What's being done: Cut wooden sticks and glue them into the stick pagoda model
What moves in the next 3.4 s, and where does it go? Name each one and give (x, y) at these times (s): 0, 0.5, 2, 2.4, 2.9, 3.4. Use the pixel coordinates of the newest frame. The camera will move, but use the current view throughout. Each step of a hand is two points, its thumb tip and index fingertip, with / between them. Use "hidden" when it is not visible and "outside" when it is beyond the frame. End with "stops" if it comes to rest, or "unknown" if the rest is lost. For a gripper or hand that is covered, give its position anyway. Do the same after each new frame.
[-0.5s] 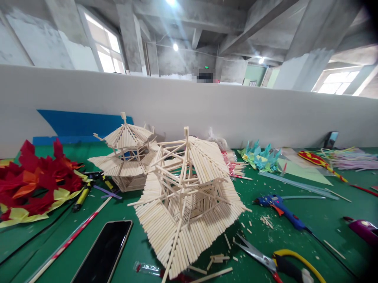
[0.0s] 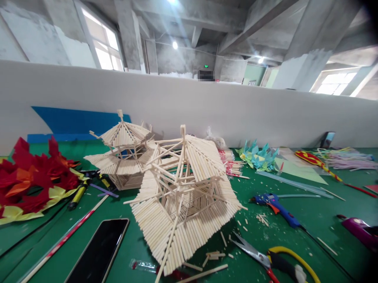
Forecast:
red and yellow handled scissors: (269, 262) (269, 262) (272, 263) (274, 267) outside outside

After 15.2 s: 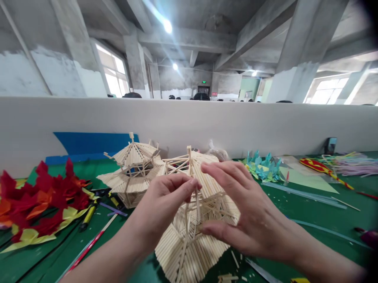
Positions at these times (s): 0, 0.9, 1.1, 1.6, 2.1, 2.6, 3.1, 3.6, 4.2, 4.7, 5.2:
short wooden stick: (197, 200) (190, 180) (190, 178) (190, 177) (192, 176) stops
left hand: (200, 181)/(200, 195) (182, 198)/(195, 186) (182, 202)/(196, 191) (186, 201)/(198, 192) (187, 201)/(198, 191) (188, 202)/(199, 190) (188, 200)/(200, 189) (187, 200)/(198, 190) (188, 199)/(199, 191) (187, 198)/(199, 190) (187, 200)/(199, 188)
right hand: (204, 231)/(201, 171) (201, 204)/(189, 165) (201, 203)/(188, 163) (200, 199)/(187, 163) (200, 200)/(191, 161) (202, 204)/(197, 161) (205, 205)/(201, 167) (203, 200)/(200, 163) (204, 200)/(203, 161) (203, 201)/(203, 163) (206, 204)/(204, 164)

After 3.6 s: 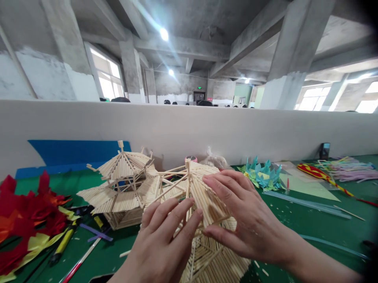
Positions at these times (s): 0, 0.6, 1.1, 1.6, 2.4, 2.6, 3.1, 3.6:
right hand: (208, 231)/(202, 181) (208, 230)/(206, 179) (208, 232)/(206, 182) (211, 235)/(208, 183) (209, 228)/(208, 183) (221, 239)/(225, 188) (271, 264)/(270, 226) outside

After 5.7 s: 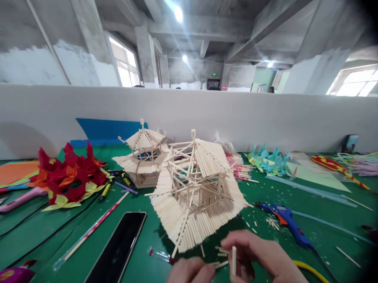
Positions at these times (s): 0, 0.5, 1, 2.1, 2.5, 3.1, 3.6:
short wooden stick: hidden (203, 180) (193, 170) (194, 161) (193, 159) (194, 158) (196, 157)

